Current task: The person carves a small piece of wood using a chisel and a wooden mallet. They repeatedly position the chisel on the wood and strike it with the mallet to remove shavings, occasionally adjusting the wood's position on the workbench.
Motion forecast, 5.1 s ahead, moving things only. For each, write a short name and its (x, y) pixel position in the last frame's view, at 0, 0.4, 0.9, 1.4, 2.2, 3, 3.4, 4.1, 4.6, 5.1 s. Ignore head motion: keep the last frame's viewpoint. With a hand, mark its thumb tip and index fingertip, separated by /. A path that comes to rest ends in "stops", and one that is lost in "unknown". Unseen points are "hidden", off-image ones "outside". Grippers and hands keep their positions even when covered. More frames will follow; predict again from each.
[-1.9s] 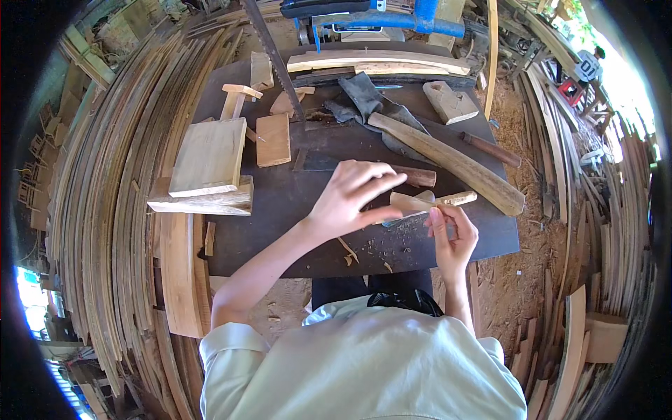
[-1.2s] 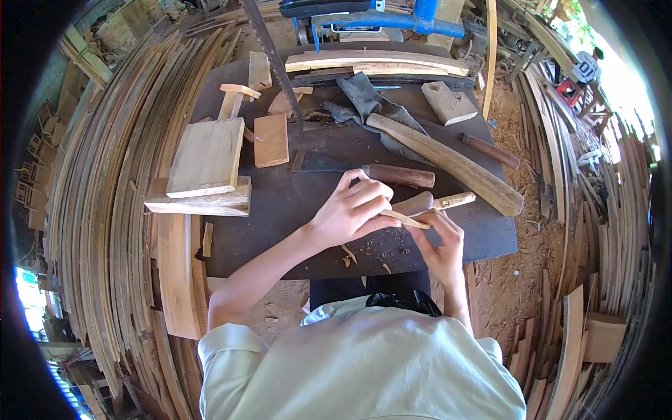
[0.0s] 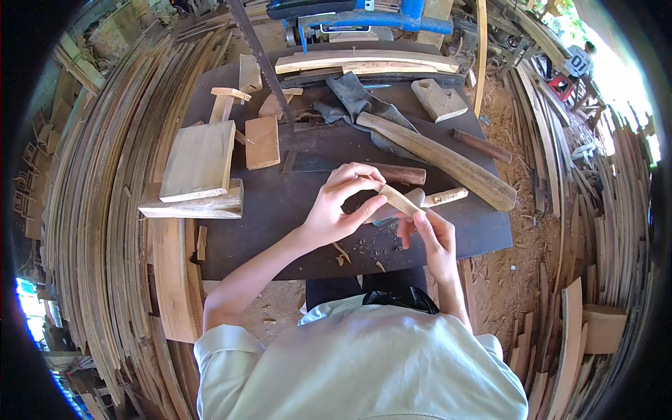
small pale wood piece: (400, 201) (391, 203) (389, 202) (389, 202) (390, 215) (373, 175) (383, 197) (385, 210) (458, 155) (375, 171)
left hand: (383, 204)/(380, 191) (384, 211)/(391, 202) (378, 206)/(389, 207) (377, 187)/(392, 210) (381, 202)/(385, 199) (367, 186)/(357, 140) (377, 203)/(375, 151) (380, 204)/(389, 176) (370, 184)/(373, 163) (369, 179)/(372, 160)
right hand: (421, 214)/(397, 216) (411, 217)/(389, 215) (406, 219)/(385, 216) (408, 220)/(387, 222) (405, 222)/(384, 220) (401, 223)/(392, 204) (400, 222)/(400, 197) (400, 223)/(394, 224) (469, 171)/(467, 160) (388, 173)/(384, 163)

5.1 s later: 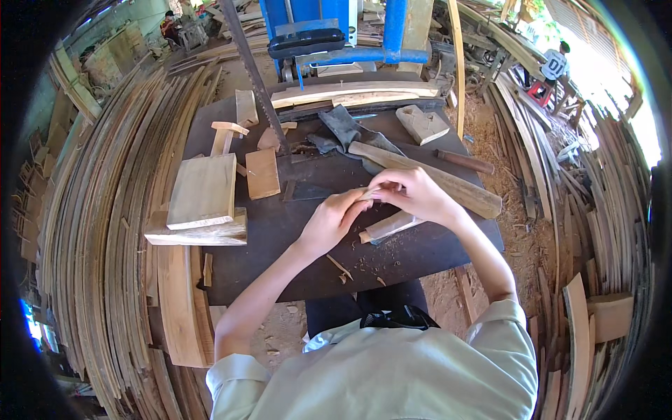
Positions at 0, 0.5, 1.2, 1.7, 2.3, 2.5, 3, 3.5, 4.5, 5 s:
small pale wood piece: (369, 194) (301, 156) (303, 164) (302, 170) (304, 171) (314, 177) (323, 184) stops
wide chisel with wooden handle: (320, 193) (320, 193) (354, 193) (367, 182) (346, 161) (345, 163) (346, 156) (343, 165) (329, 180) (325, 180)
left hand: (363, 202)/(365, 184) (303, 156)/(309, 150) (300, 157)/(296, 152) (306, 164)/(304, 156) (306, 166)/(305, 156) (314, 172)/(313, 160) (322, 181)/(324, 168) stops
right hand: (381, 194)/(376, 186) (460, 165)/(461, 153) (382, 200)/(379, 185) (406, 172)/(400, 159) (351, 114)/(350, 121) (344, 108)/(353, 125) (336, 99)/(347, 113) (329, 108)/(343, 103) (351, 136)/(364, 161) (356, 143)/(366, 166)

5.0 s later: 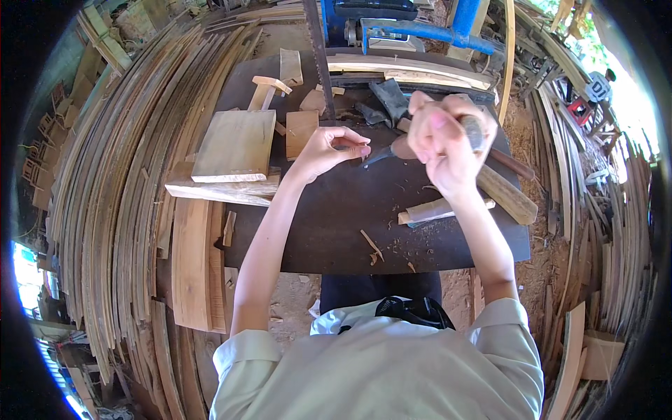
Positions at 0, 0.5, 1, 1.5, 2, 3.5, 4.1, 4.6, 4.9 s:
right hand: (431, 116)/(434, 143) (423, 110)/(422, 133) (416, 122)/(419, 144) (416, 118)/(421, 143) (418, 108)/(421, 130) (417, 114)/(422, 137) (410, 120)/(420, 141) (402, 121)/(411, 140) (409, 112)/(417, 137)

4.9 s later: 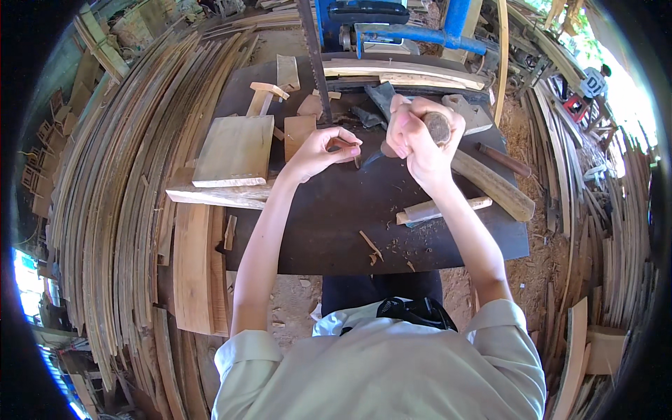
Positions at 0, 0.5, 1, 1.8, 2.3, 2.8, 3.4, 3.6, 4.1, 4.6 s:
right hand: (401, 113)/(409, 137) (410, 120)/(416, 141) (404, 135)/(412, 150) (397, 136)/(408, 151) (397, 138)/(409, 150) (396, 137)/(406, 151) (419, 119)/(424, 138) (420, 114)/(423, 135) (422, 118)/(424, 140) (426, 128)/(429, 147)

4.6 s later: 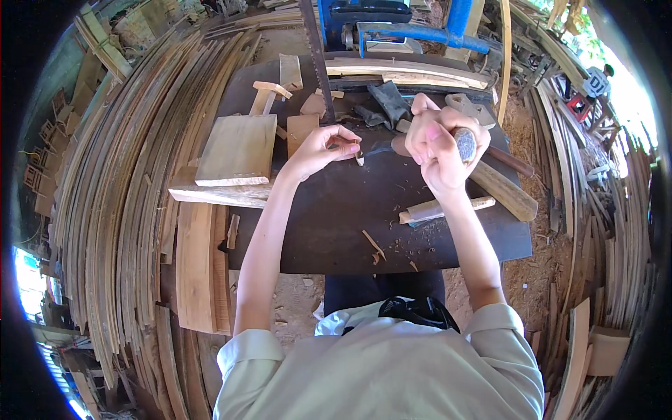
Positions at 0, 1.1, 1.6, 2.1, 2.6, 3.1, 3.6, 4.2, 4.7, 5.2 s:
right hand: (430, 127)/(433, 146) (416, 118)/(421, 137) (440, 112)/(439, 140) (425, 120)/(425, 140) (418, 124)/(421, 144) (417, 128)/(423, 148) (419, 127)/(426, 149) (420, 129)/(425, 149) (420, 130)/(425, 147) (417, 134)/(423, 152)

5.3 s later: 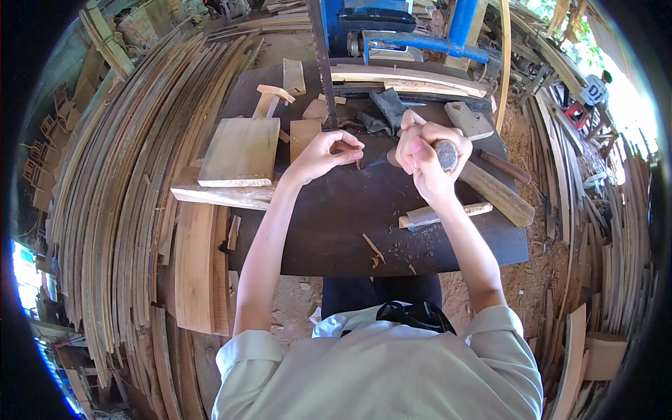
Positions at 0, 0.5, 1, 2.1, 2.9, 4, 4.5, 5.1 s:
small pale wood piece: (357, 160) (357, 159) (357, 158) (358, 158) (356, 160) (322, 132) (351, 141) hidden
wide chisel with wooden handle: (395, 157) (394, 158) (396, 154) (401, 149) (390, 154) (418, 194) (415, 203) (414, 211)
left hand: (360, 155)/(360, 148) (361, 155)/(361, 148) (359, 154)/(359, 148) (359, 155)/(360, 149) (360, 156)/(361, 149) (316, 118)/(328, 116) (350, 141)/(352, 120) (338, 128)/(320, 146)
right hand: (414, 141)/(419, 157) (415, 142)/(418, 155) (428, 139)/(428, 156) (425, 131)/(425, 146) (411, 137)/(416, 150) (443, 214)/(448, 221) (437, 237)/(440, 242) (434, 244)/(435, 247)

